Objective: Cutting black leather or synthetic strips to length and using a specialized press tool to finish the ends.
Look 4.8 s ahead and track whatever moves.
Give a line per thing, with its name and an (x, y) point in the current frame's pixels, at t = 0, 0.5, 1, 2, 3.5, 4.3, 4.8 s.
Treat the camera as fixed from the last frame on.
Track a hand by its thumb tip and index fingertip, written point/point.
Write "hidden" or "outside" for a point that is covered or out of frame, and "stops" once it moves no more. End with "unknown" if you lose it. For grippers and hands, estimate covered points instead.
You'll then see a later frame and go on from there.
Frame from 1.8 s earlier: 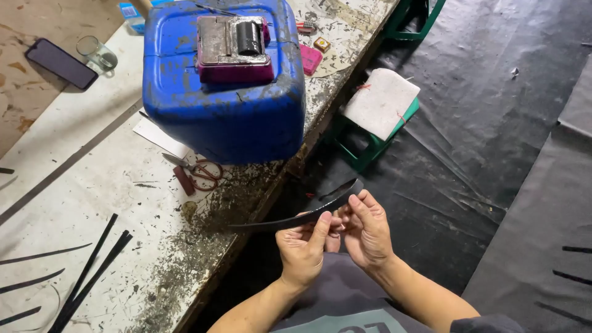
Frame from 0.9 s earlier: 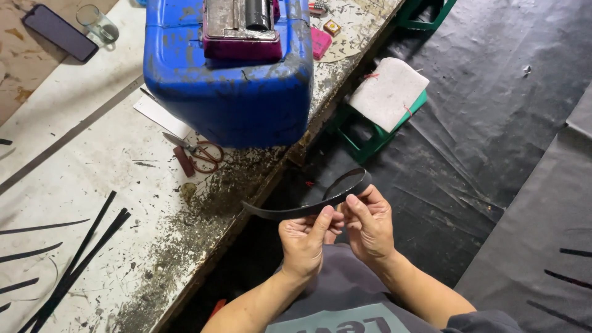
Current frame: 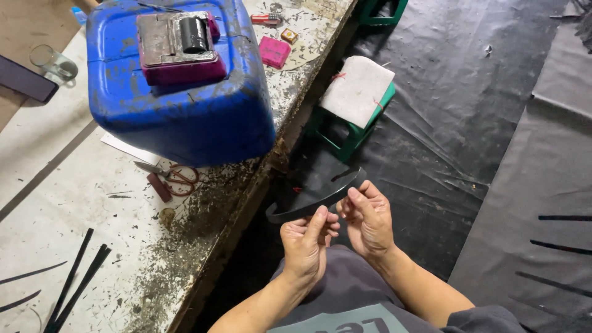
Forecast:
black leather strip: (326, 201) (338, 199) (361, 191) (441, 94) outside outside outside
left hand: (325, 209)/(334, 218) (331, 208)/(340, 217) (348, 202)/(357, 210) (403, 126)/(412, 132) (454, 76)/(458, 75) (514, 81)/(510, 84) outside
right hand: (350, 190)/(359, 199) (375, 182)/(381, 186) (406, 171)/(411, 178) (500, 52)/(504, 57) outside outside outside

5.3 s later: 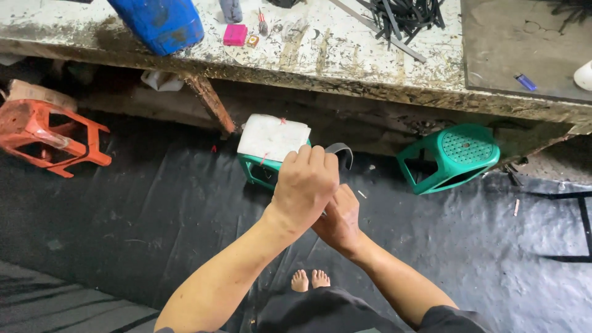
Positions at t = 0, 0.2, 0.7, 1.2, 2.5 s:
black leather strip: (340, 149) (341, 153) (355, 182) (336, 193) outside
left hand: (322, 164)/(323, 168) (328, 168)/(328, 175) (316, 221)/(320, 221) (293, 242)/(285, 249) outside
right hand: (308, 197)/(314, 204) (327, 193)/(326, 187) (376, 166)/(373, 175) (346, 190)/(351, 202) (185, 322)/(195, 321)

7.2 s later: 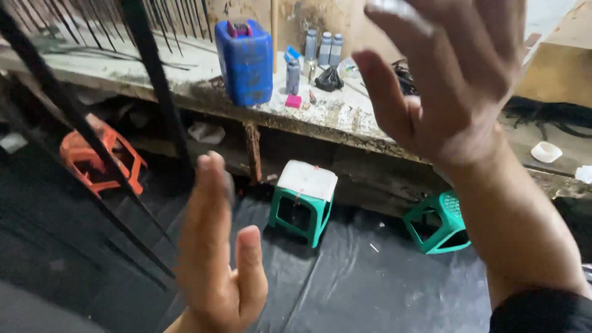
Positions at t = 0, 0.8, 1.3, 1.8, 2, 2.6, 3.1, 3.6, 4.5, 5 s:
small yellow square box: (306, 105) (306, 105) (306, 105) (309, 109) (308, 109) (261, 126) hidden hidden (353, 138) hidden
left hand: (247, 237)/(219, 183) (368, 134)/(366, 129) (333, 115)/(331, 111) (272, 101)/(270, 100) (258, 95)/(256, 95) (214, 77)/(216, 79) (195, 60)/(197, 60) (206, 40)/(209, 40) (213, 36)/(214, 37) (207, 31)/(206, 35)
right hand: (358, 54)/(375, 20) (396, 140)/(397, 136) (343, 126)/(346, 123) (309, 117)/(313, 110) (307, 115)/(311, 112) (261, 134)/(265, 133) unknown

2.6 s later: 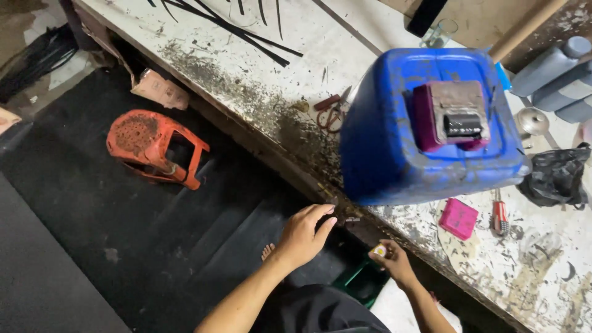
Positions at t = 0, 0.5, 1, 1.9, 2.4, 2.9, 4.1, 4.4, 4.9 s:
small yellow square box: (379, 251) hidden hidden outside hidden hidden hidden hidden hidden
black leather strip: (227, 28) (227, 28) (227, 28) (227, 28) (227, 28) (227, 28) outside outside outside
left hand: (332, 219)/(334, 207) (304, 155)/(308, 146) (341, 105)/(348, 99) (361, 92)/(362, 92) (350, 79)/(346, 85) (283, 71)/(279, 76) (267, 32)/(271, 28) (258, 10)/(263, 2) outside

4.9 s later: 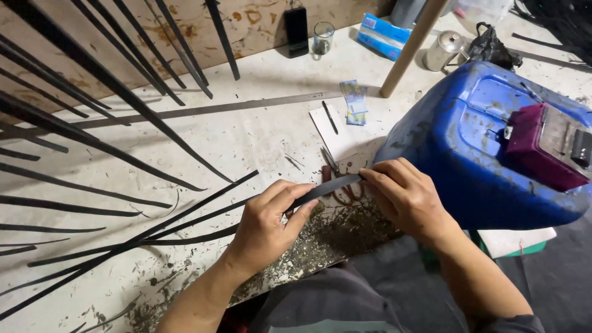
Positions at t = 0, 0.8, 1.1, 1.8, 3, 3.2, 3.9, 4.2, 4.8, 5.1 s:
black leather strip: (208, 237) (288, 223) (299, 228) (258, 226) (260, 227) (255, 228) (246, 229) (252, 228) (264, 230) (269, 198)
left hand: (313, 202)/(317, 187) (357, 155)/(360, 171) (365, 176)/(365, 172) (355, 183)/(356, 180) (340, 195)/(345, 191) (334, 197)/(340, 191) (329, 201)/(332, 194) (337, 197)/(340, 192) (372, 175)/(376, 170) (405, 152)/(410, 142)
right hand: (366, 179)/(361, 173) (391, 175)/(395, 186) (375, 178)/(377, 185) (383, 174)/(384, 171) (375, 177)/(375, 171) (379, 173)/(381, 162) (384, 172)/(382, 170) (387, 172)/(384, 164) (410, 161)/(407, 161) (457, 149)/(456, 142)

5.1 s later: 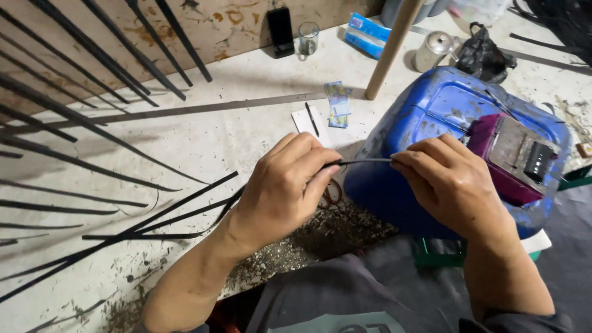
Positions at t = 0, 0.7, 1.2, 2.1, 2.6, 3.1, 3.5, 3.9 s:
black leather strip: (231, 203) (554, 125) outside (439, 113) (438, 114) (441, 107) (511, 139) (488, 134)
left hand: (336, 167)/(338, 157) (554, 93)/(540, 116) outside outside outside (582, 138)/(586, 144) (514, 125)/(501, 125) (482, 124)/(480, 121)
right hand: (396, 164)/(396, 157) (531, 142)/(537, 134) (564, 152)/(566, 164) (555, 171)/(564, 187) (562, 175)/(579, 191) (551, 164)/(546, 156) (534, 157)/(526, 154) (525, 155)/(521, 150)

